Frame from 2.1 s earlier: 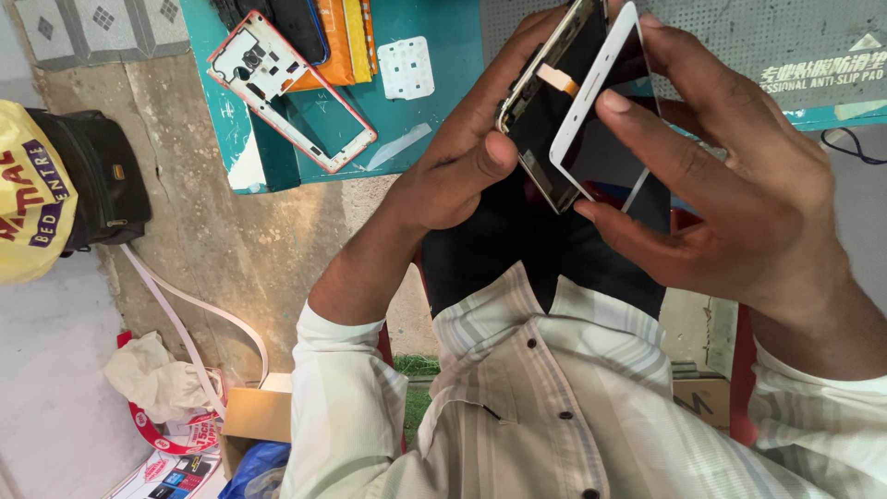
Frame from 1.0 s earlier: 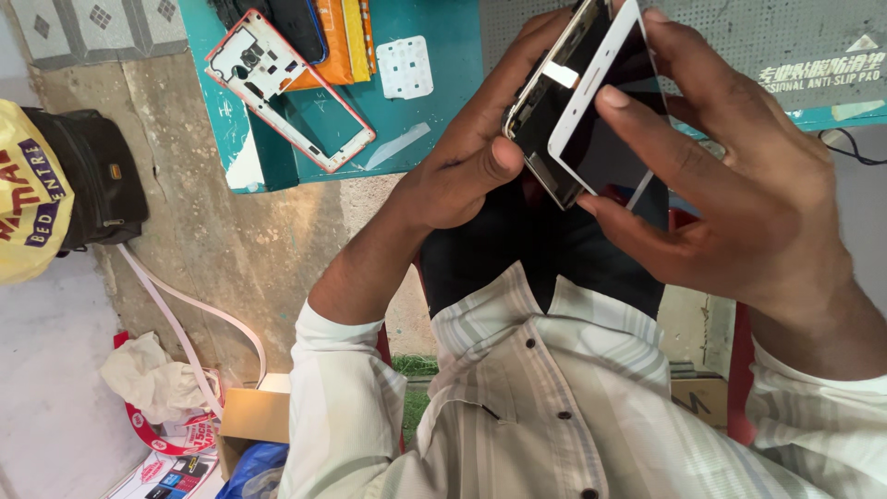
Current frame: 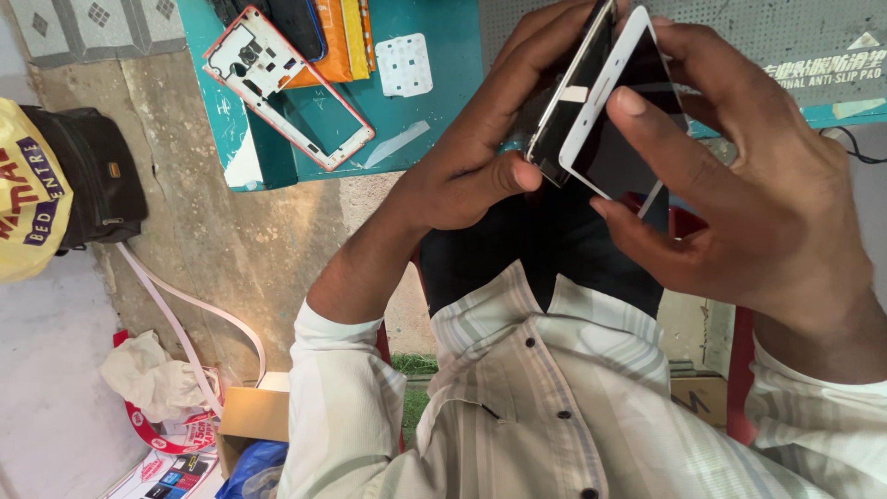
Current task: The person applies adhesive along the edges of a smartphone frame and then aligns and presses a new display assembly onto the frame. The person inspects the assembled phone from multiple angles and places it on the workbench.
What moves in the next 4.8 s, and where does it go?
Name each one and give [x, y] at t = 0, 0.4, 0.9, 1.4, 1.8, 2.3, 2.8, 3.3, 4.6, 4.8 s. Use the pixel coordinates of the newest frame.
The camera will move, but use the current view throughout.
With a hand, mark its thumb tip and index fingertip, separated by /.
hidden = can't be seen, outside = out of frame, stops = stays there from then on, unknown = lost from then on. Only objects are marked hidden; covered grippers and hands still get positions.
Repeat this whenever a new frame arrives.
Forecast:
gray smartphone frame: [568, 97] [594, 113] [589, 101] [588, 90] [584, 88] [568, 119] [514, 78] [522, 59] [563, 35] [574, 45]
white-bezel display assembly: [625, 114] [631, 124] [616, 117] [611, 106] [602, 102] [576, 111] [525, 59] [534, 45] hidden hidden
left hand: [531, 198]/[575, 46] [546, 216]/[589, 58] [553, 211]/[586, 51] [556, 208]/[583, 50] [551, 199]/[568, 44] [552, 125]/[562, 19] [423, 14]/[500, 0] [420, 18]/[489, 15] [487, 69]/[461, 50] [499, 73]/[472, 50]
right hand: [607, 190]/[609, 106] [623, 197]/[591, 133] [592, 200]/[610, 99] [601, 188]/[608, 92] [595, 193]/[601, 92] [566, 199]/[591, 107] [600, 173]/[618, 158] [627, 136]/[646, 126] [670, 96]/[690, 73] [667, 111]/[679, 77]

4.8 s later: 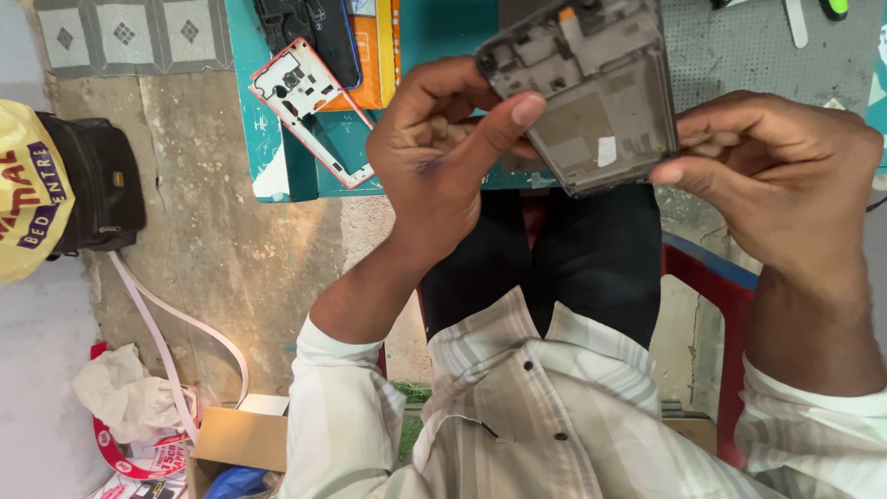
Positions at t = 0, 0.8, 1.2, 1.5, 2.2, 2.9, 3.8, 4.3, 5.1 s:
gray smartphone frame: [585, 94] [627, 145] [624, 152] [622, 161] [616, 169] [620, 150] [588, 171] [597, 146] [597, 134]
left hand: [518, 113]/[495, 92] [566, 155]/[554, 127] [564, 147]/[552, 113] [567, 154]/[554, 122] [559, 156]/[553, 121] [565, 137]/[555, 91] [579, 155]/[563, 86] [576, 148]/[536, 92] [514, 127]/[536, 102]
right hand: [664, 157]/[675, 128] [680, 151]/[696, 147] [675, 163]/[691, 155] [669, 162]/[683, 145] [663, 172]/[679, 152] [670, 169]/[693, 154] [626, 182]/[651, 171] [621, 187]/[654, 169] [584, 175]/[631, 119]

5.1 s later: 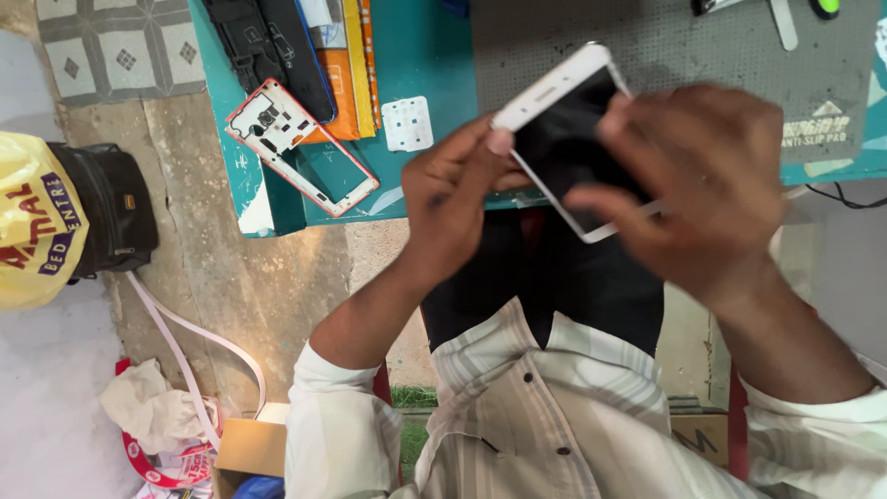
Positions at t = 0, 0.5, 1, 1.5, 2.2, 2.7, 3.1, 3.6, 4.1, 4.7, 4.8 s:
gray smartphone frame: [582, 144] [568, 128] [581, 126] [573, 119] [568, 119] [572, 117] [571, 114] [566, 116] [561, 117] [568, 115] [572, 115]
white-bezel display assembly: [582, 141] [568, 126] [581, 126] [573, 119] [568, 118] [572, 116] [571, 114] [566, 116] [561, 117] [568, 115] [572, 115]
left hand: [498, 140]/[521, 112] [495, 138]/[511, 97] [533, 165]/[533, 118] [522, 159]/[525, 109] [522, 176]/[516, 114] [519, 178]/[514, 116] [520, 172]/[512, 109] [516, 166]/[503, 108] [514, 166]/[501, 108] [528, 190]/[502, 105] [528, 193]/[502, 107]
right hand: [570, 188]/[613, 131] [627, 141]/[627, 142] [629, 149]/[628, 149] [628, 174]/[627, 158] [626, 181]/[625, 158] [627, 188]/[628, 155] [624, 184]/[622, 148] [615, 176]/[614, 135] [612, 177]/[611, 138] [618, 169]/[619, 135] [618, 169]/[619, 135]

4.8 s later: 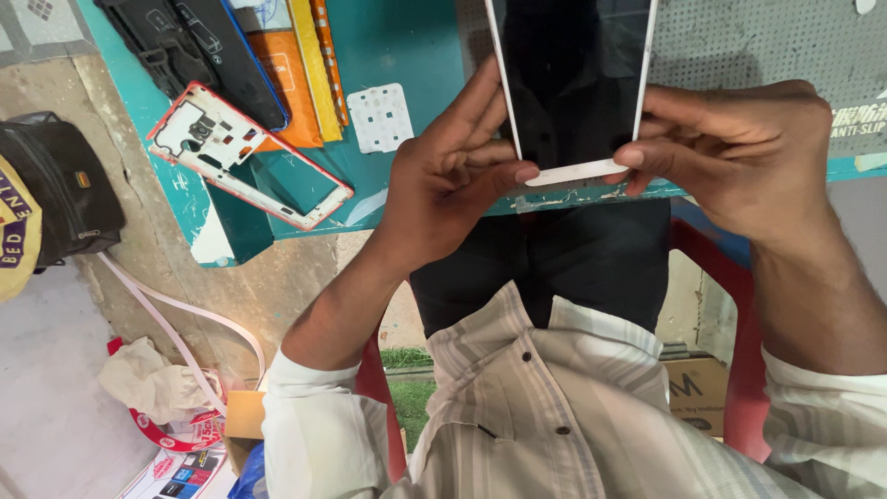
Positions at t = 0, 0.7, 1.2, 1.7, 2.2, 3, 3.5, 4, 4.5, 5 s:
gray smartphone frame: [574, 75] [590, 69] [643, 47] [644, 51] [628, 61] [590, 62] [585, 65] [588, 61] [578, 81] [575, 92]
white-bezel display assembly: [574, 75] [590, 69] [643, 47] [644, 51] [628, 61] [590, 62] [585, 65] [588, 61] [593, 78] [589, 89]
left hand: [522, 169]/[489, 68] [532, 164]/[505, 58] [568, 150]/[537, 56] [564, 146]/[532, 54] [564, 151]/[533, 43] [549, 172]/[524, 61] [551, 170]/[527, 70] [553, 171]/[530, 71] [560, 198]/[555, 99] [556, 200]/[554, 109]
right hand: [626, 140]/[629, 99] [640, 130]/[642, 81] [702, 98]/[684, 86] [692, 97]/[677, 72] [666, 111]/[656, 45] [642, 138]/[645, 50] [621, 145]/[635, 55] [621, 145]/[643, 41] [592, 181]/[614, 55] [590, 201]/[595, 80]

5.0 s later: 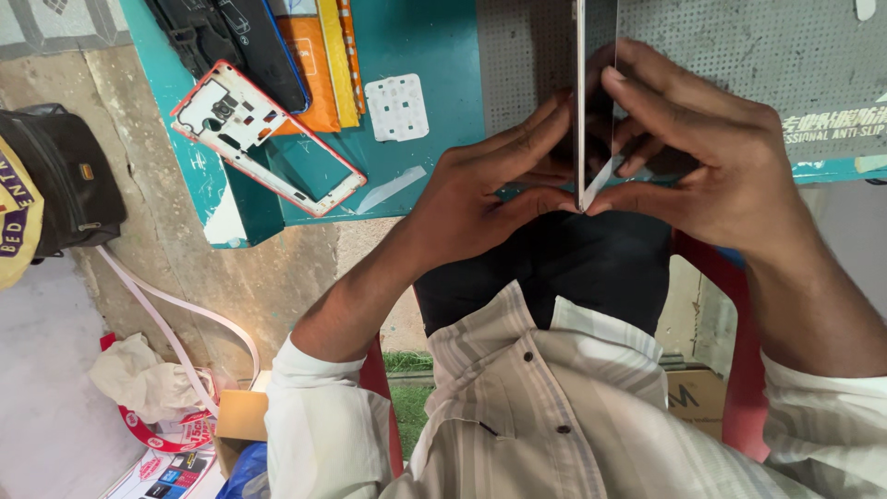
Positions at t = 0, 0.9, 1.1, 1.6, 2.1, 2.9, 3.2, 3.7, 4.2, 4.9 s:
gray smartphone frame: [585, 94] [563, 90] [587, 77] [583, 167] [560, 197] [565, 209] [556, 193] [569, 127] [589, 112] [555, 75]
white-bezel display assembly: [599, 91] [570, 90] [587, 77] [583, 170] [562, 208] [567, 216] [557, 205] [569, 127] [589, 112] hidden
left hand: [563, 201]/[564, 110] [555, 178]/[536, 74] [529, 155]/[530, 77] [526, 181]/[535, 101] [534, 193]/[552, 164] [537, 217]/[556, 190] [527, 194]/[540, 163] [478, 94]/[503, 59] [477, 82]/[489, 74] [482, 102]/[516, 64]
right hand: [596, 202]/[606, 82] [580, 207]/[572, 134] [643, 126]/[713, 11] [631, 170]/[643, 162] [612, 204]/[622, 156] [613, 208]/[631, 188] [603, 193]/[620, 149] [623, 178]/[646, 163] [647, 162]/[665, 162] [611, 142]/[597, 129]

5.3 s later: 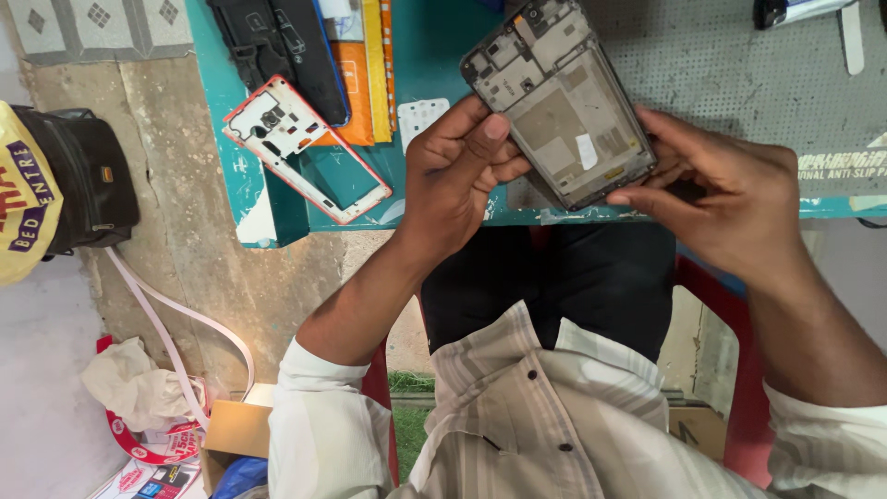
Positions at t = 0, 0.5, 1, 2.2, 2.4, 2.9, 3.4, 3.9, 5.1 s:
left hand: [491, 124]/[519, 99] [496, 128]/[519, 95] [517, 140]/[520, 85] [532, 150]/[544, 93] [530, 152]/[543, 96] [530, 167]/[542, 124] [533, 172]/[546, 124] [533, 168]/[543, 127] [537, 139]/[545, 72]
right hand: [617, 193]/[640, 107] [618, 193]/[641, 116] [619, 192]/[645, 117] [596, 182]/[586, 135] [595, 182]/[587, 135] [600, 192]/[599, 152] [599, 195]/[599, 151] [604, 197]/[610, 148] [590, 148]/[600, 138]

